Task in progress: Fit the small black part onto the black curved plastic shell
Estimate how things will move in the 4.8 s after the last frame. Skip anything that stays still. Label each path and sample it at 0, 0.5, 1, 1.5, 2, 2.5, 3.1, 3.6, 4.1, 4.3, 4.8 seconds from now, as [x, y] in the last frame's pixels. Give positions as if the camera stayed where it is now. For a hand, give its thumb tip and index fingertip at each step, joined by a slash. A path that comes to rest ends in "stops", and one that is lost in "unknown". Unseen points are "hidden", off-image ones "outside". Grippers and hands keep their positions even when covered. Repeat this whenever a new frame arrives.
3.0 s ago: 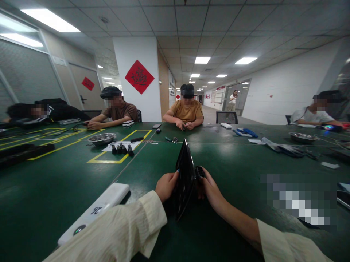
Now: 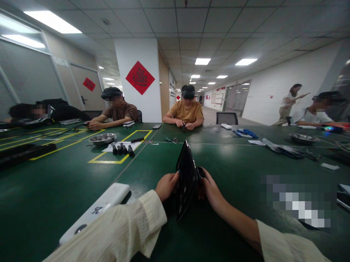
black curved plastic shell: [187, 180] [186, 179] [186, 180] [186, 180] [186, 180] [186, 180] [184, 180] [179, 187] [183, 197] [184, 197] [183, 191]
small black part: [201, 175] [200, 174] [200, 175] [200, 175] [200, 174] [200, 174] [199, 174] [201, 174] [201, 176] [199, 176] [192, 173]
right hand: [200, 176]/[198, 168] [200, 176]/[198, 168] [199, 176]/[198, 168] [199, 176]/[198, 168] [200, 176]/[199, 168] [200, 176]/[199, 168] [200, 176]/[200, 167] [196, 181]/[203, 162] [198, 184]/[203, 163] [195, 185]/[198, 163] [188, 181]/[190, 158]

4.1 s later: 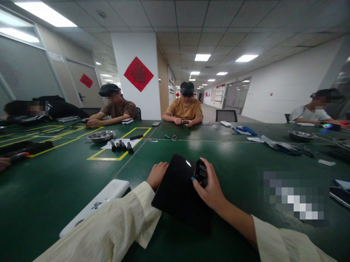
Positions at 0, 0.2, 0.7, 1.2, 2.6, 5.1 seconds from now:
black curved plastic shell: [182, 192] [182, 192] [182, 187] [183, 185] [191, 162] [252, 159]
small black part: [200, 172] [197, 172] [191, 169] [190, 168] [191, 151] [254, 133]
left hand: [172, 170]/[169, 168] [160, 161]/[163, 161] [148, 159]/[150, 158] [137, 156]/[143, 155] [148, 157]/[151, 158] [160, 158]/[164, 160]
right hand: [197, 180]/[201, 159] [194, 181]/[197, 159] [187, 177]/[189, 155] [177, 214]/[166, 193] [169, 168]/[172, 159] [257, 138]/[252, 134]

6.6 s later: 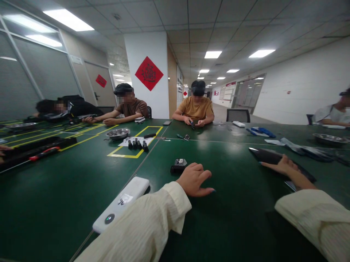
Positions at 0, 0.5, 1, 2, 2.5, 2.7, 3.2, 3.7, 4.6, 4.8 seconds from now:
black curved plastic shell: [282, 164] [271, 156] [257, 147] [225, 190] [225, 190] [225, 190] [225, 190] [225, 190] [222, 192] [220, 194]
small black part: [179, 167] [179, 167] [179, 167] [179, 167] [179, 167] [179, 167] [179, 167] [179, 167] [187, 163] [186, 162]
left hand: [214, 191]/[208, 178] [214, 192]/[208, 178] [204, 173]/[205, 170] [199, 169]/[202, 165] [200, 170]/[204, 166] [201, 170]/[204, 167] [185, 159]/[188, 156] [175, 155]/[173, 152] [182, 164]/[175, 155] [179, 163]/[175, 154]

